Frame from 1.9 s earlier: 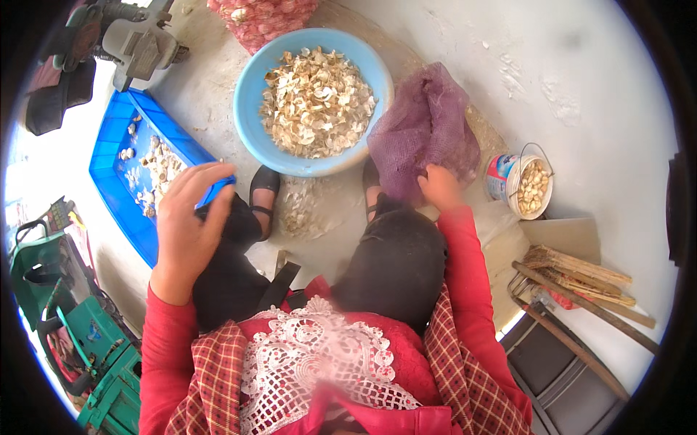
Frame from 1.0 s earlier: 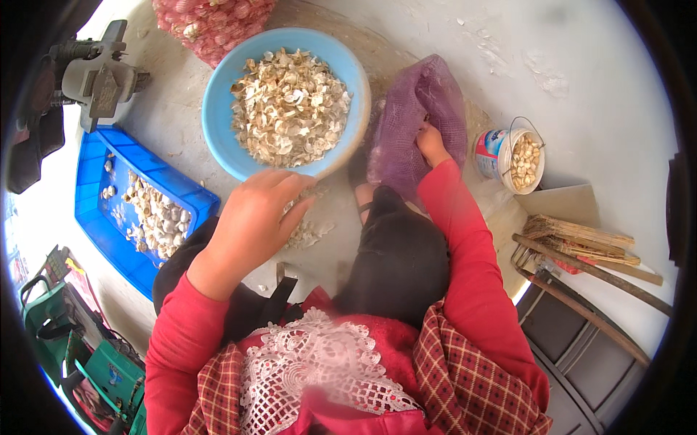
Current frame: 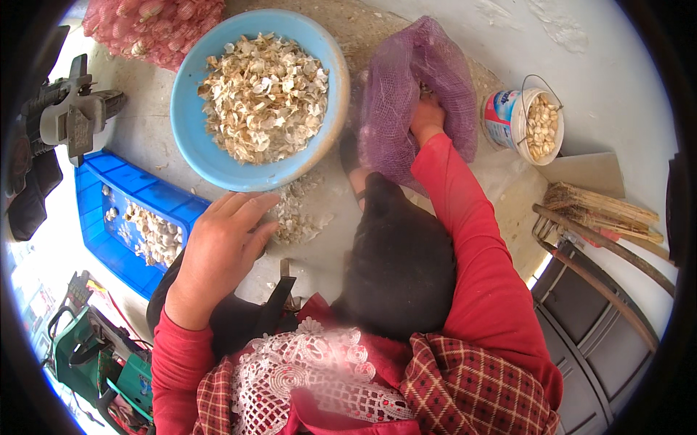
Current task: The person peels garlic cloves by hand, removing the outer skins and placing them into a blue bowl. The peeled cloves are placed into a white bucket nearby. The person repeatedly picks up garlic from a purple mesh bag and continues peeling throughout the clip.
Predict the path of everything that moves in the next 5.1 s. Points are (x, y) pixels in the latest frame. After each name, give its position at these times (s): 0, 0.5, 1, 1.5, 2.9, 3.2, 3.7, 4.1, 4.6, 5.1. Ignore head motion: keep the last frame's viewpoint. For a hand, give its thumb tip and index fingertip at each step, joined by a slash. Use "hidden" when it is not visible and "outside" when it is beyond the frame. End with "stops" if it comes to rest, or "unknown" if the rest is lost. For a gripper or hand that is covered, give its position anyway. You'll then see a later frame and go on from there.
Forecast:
garlic bulb: hidden hidden (454, 106) (377, 39) (116, 119) (107, 126) (100, 122) (111, 109) (118, 115) (128, 100)
left hand: (271, 227)/(274, 200) (272, 231)/(274, 201) (268, 228)/(265, 201) (214, 154)/(208, 92) (126, 129)/(115, 83) (108, 144)/(112, 105) (92, 125)/(109, 89) (97, 120)/(110, 83) (98, 117)/(118, 76) (106, 106)/(123, 68)
right hand: (415, 102)/(417, 93) (414, 102)/(416, 93) (472, 101)/(467, 92) (423, 17)/(357, 19) (111, 121)/(129, 98) (112, 127)/(126, 123) (97, 92)/(110, 89) (87, 132)/(113, 95) (86, 123)/(107, 101) (123, 77)/(135, 80)

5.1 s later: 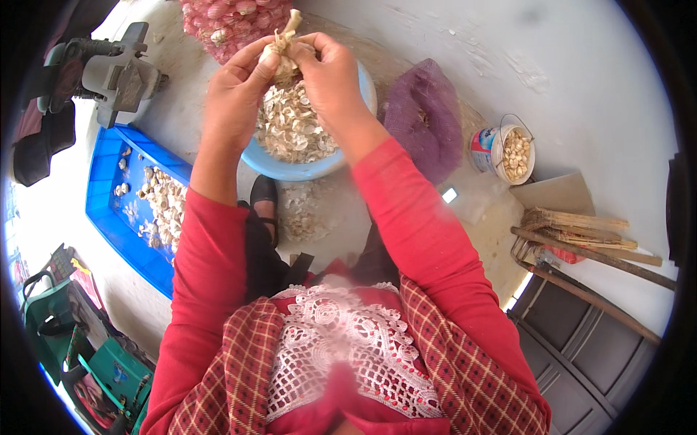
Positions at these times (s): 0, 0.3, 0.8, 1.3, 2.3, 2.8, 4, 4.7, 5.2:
garlic bulb: (281, 61) (292, 54) (284, 50) (285, 51) (260, 47) (245, 48) (238, 50) (247, 52) (243, 46)
left hand: (272, 54)/(279, 39) (283, 53)/(284, 34) (291, 55)/(280, 32) (282, 51)/(279, 38) (241, 49)/(252, 32) (224, 50)/(234, 34) (215, 53)/(231, 37) (230, 50)/(236, 33) (231, 47)/(237, 31)
right hand: (289, 45)/(287, 51) (316, 35)/(306, 39) (295, 35)/(291, 31) (297, 40)/(298, 36) (277, 36)/(288, 37) (267, 40)/(279, 35) (232, 65)/(249, 48) (270, 41)/(275, 42) (268, 41)/(267, 47)

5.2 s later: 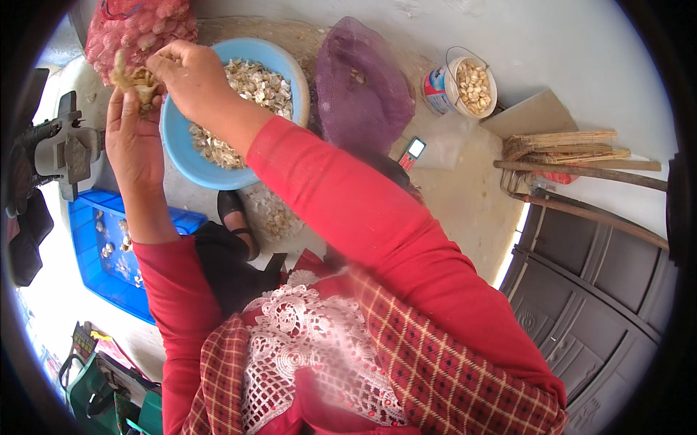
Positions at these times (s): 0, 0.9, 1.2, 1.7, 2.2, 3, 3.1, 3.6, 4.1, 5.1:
garlic bulb: (138, 86) (151, 84) (147, 84) (143, 81) (145, 84) (167, 91) (168, 91) (174, 97) (159, 91) (177, 80)
left hand: (126, 94)/(130, 75) (147, 90)/(145, 70) (143, 89)/(140, 68) (139, 90)/(136, 69) (151, 84)/(144, 64) (177, 83)/(161, 69) (179, 84)/(162, 69) (179, 85)/(170, 68) (160, 89)/(154, 77) (188, 82)/(170, 56)
right hand: (155, 72)/(159, 77) (148, 80)/(151, 93) (146, 78)/(146, 88) (149, 77)/(144, 77) (155, 69)/(152, 68) (176, 59)/(167, 70) (175, 60)/(167, 69) (191, 53)/(175, 63) (166, 73)/(166, 66) (180, 62)/(183, 65)

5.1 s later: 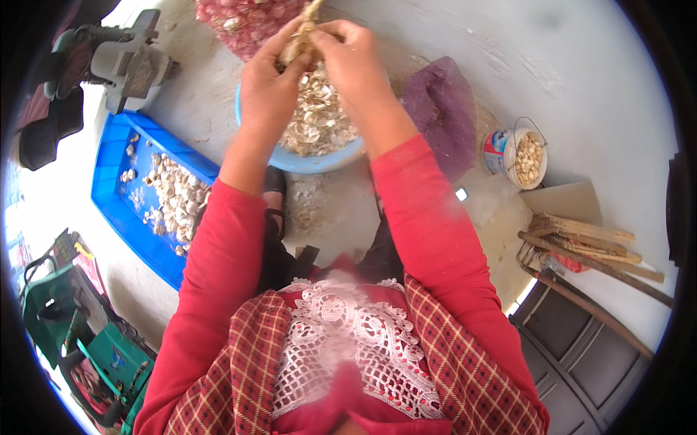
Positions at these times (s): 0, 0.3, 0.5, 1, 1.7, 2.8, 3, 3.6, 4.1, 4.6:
left hand: (310, 55)/(301, 23) (316, 50)/(304, 20) (315, 55)/(300, 17) (319, 50)/(312, 19) (297, 40)/(290, 16) (317, 59)/(309, 29) (312, 54)/(303, 26) (313, 55)/(295, 36) (317, 53)/(299, 30) (311, 47)/(286, 34)
right hand: (310, 33)/(309, 37) (311, 34)/(313, 34) (305, 38)/(313, 34) (326, 34)/(321, 37) (309, 31)/(304, 24) (325, 29)/(323, 33) (326, 23)/(324, 30) (317, 30)/(313, 33) (324, 18)/(309, 27) (316, 25)/(300, 29)

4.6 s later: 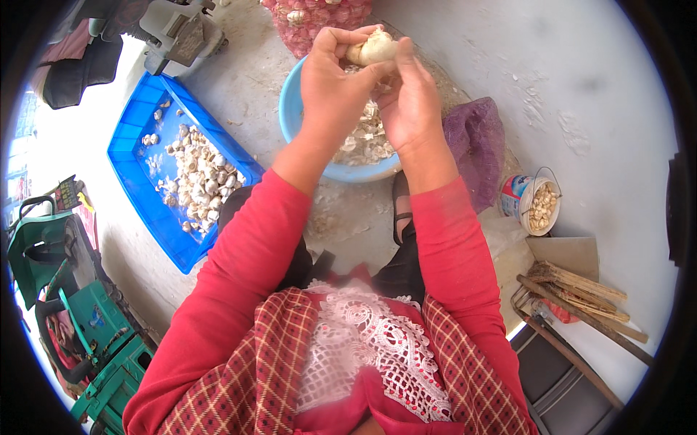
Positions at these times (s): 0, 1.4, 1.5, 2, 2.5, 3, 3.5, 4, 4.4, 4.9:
garlic bulb: (374, 49) (371, 47) (365, 47) (342, 44) (346, 38) (343, 39) (345, 38) (345, 46) (343, 33) (339, 32)
left hand: (390, 65)/(370, 45) (379, 62)/(377, 28) (372, 58)/(370, 29) (343, 48)/(339, 24) (339, 47)/(337, 24) (337, 47)/(336, 27) (333, 47)/(334, 25) (335, 54)/(333, 29) (326, 39)/(332, 20) (324, 34)/(330, 17)
right hand: (399, 45)/(379, 43) (395, 48)/(381, 44) (386, 43)/(378, 45) (365, 34)/(367, 45) (375, 36)/(367, 41) (371, 29)/(363, 37) (379, 29)/(370, 36) (379, 32)/(368, 37) (375, 31)/(365, 36) (352, 35)/(358, 35)

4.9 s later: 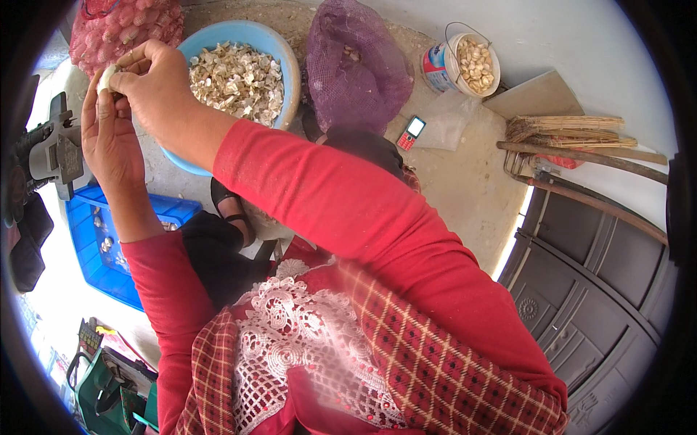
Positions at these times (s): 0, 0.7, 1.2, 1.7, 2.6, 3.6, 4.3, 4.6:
garlic bulb: (109, 82) (109, 83) (113, 88) (117, 80) (119, 84) (121, 92) stops
left hand: (102, 95)/(104, 74) (104, 93)/(104, 74) (107, 95)/(108, 80) (107, 95)/(111, 81) (120, 89)/(117, 70) (106, 98)/(111, 89) stops
right hand: (112, 78)/(120, 70) (114, 83)/(120, 73) (120, 96)/(122, 82) (123, 84)/(125, 81) (123, 67)/(129, 67) (124, 79)/(126, 78) stops

